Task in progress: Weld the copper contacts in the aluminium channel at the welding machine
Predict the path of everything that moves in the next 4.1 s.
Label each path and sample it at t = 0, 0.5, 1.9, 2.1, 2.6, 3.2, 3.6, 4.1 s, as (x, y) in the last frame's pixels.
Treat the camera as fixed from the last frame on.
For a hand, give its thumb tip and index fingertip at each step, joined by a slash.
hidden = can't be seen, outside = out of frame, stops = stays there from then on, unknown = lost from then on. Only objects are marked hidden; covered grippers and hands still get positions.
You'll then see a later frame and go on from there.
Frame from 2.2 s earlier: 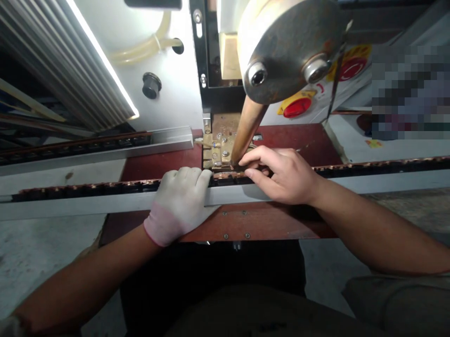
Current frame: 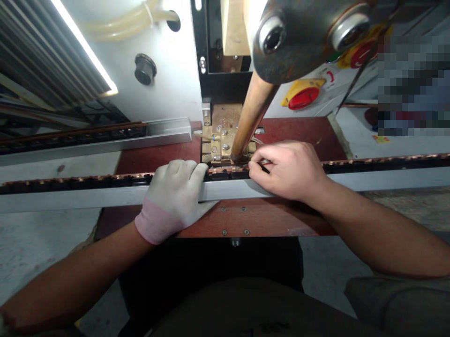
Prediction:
aluminium channel with copper contacts: (229, 186) (226, 186) (226, 185) (227, 184) (229, 176) (226, 177) (225, 176) (224, 184)
thin metal solder strip: (345, 101) (340, 94) (340, 94) (336, 89) (341, 89) (342, 87) (342, 90) (354, 88)
left hand: (224, 199)/(202, 176) (224, 199)/(202, 175) (223, 197)/(202, 171) (223, 197)/(203, 171) (219, 191)/(200, 169) (196, 190)/(177, 175) (198, 190)/(177, 177) (214, 192)/(188, 179)
right hand: (252, 162)/(254, 169) (249, 168)/(252, 175) (251, 166)/(252, 173) (250, 166)/(251, 172) (245, 158)/(248, 164) (248, 156)/(248, 160) (249, 158)/(252, 163) (250, 161)/(249, 166)

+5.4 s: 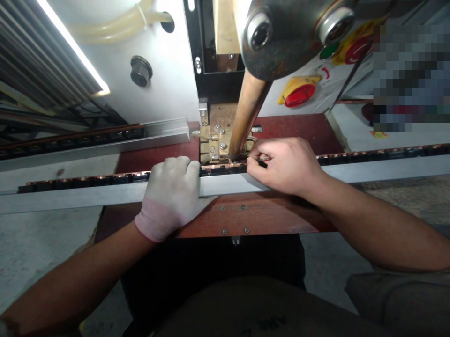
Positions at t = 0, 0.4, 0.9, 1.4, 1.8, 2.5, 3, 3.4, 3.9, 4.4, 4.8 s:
thin metal solder strip: (342, 90) (329, 85) (336, 89) (335, 91) (335, 93) (336, 92) (336, 93) (337, 93) (336, 93) (339, 88) (337, 86)
right hand: (249, 159)/(251, 165) (249, 164)/(250, 169) (248, 160)/(248, 165) (247, 159)/(246, 163) (245, 159)/(245, 164) (245, 159)/(241, 163) (246, 160)/(238, 161) (247, 161)/(239, 161) (248, 161)/(243, 161) (249, 158)/(251, 162) (248, 155)/(248, 156)

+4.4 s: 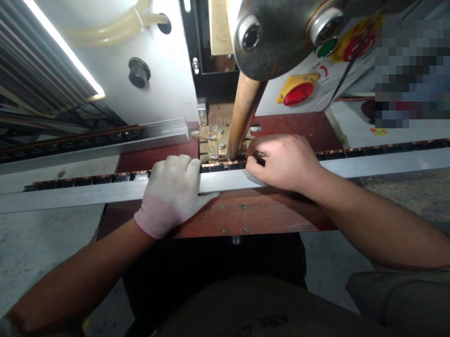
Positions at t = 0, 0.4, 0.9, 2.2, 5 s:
aluminium channel with copper contacts: (225, 178) (226, 175) (226, 175) (219, 169) (233, 172)
thin metal solder strip: (337, 86) (335, 84) (335, 84) hidden (263, 110)
left hand: (220, 192)/(195, 175) (220, 191)/(194, 174) (219, 191)/(194, 173) (211, 187)/(194, 172) (207, 211)/(198, 186)
right hand: (248, 157)/(251, 161) (248, 155)/(247, 155) (248, 155)/(247, 155) (232, 162)/(237, 150) unknown

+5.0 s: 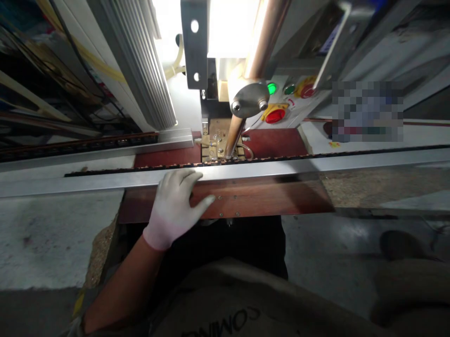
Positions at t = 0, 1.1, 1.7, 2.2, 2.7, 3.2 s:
left hand: (210, 197)/(203, 179) (251, 247)/(252, 244) (251, 249)/(255, 246) (252, 250)/(255, 248) (252, 250)/(255, 247) (252, 253)/(256, 251)

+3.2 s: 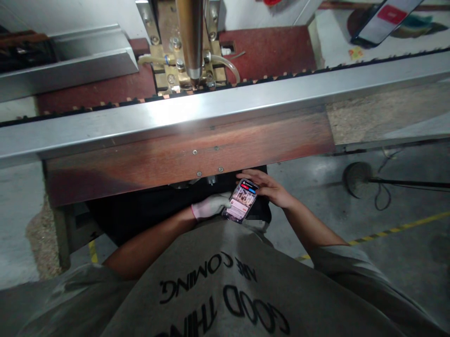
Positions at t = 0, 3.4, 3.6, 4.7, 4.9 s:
aluminium channel with copper contacts: (200, 105) (193, 115) (194, 113) (184, 101) (184, 101)
thin metal solder strip: hidden (238, 3) outside (208, 117) (248, 48)
left hand: (239, 204)/(243, 201) (163, 138)/(141, 107) (177, 136)/(155, 101) (163, 123)/(169, 133) (159, 116)/(166, 127)
right hand: (253, 194)/(244, 172) outside/(217, 4) (212, 54)/(219, 76) (193, 101)/(216, 119) (195, 108)/(199, 106)

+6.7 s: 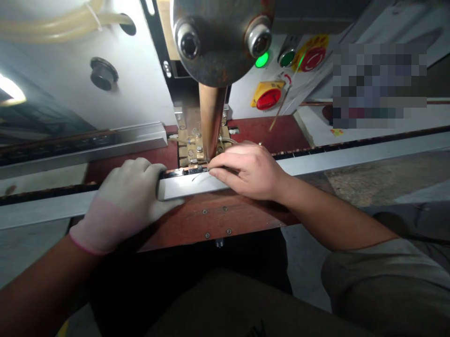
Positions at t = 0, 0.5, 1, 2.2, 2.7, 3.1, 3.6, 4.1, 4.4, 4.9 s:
aluminium channel with copper contacts: (200, 183) (206, 192) stops
thin metal solder strip: (277, 114) (274, 115) (276, 121) (278, 123) (273, 116) (274, 115) (278, 111) (283, 111) (281, 119) (265, 129)
left hand: (181, 196)/(162, 186) (194, 198)/(182, 178) (194, 199)/(182, 177) (195, 202)/(189, 171) (193, 201)/(188, 172) (194, 202)/(188, 171) (189, 197)/(170, 182) (197, 197)/(175, 180) stops
right hand: (210, 171)/(209, 174) (221, 165)/(220, 170) (216, 166)/(216, 170) (225, 165)/(230, 172) (225, 165)/(227, 173) (224, 165)/(226, 173) (224, 169)/(222, 176) (226, 167)/(224, 172) (225, 166)/(218, 165) (222, 167)/(213, 169)

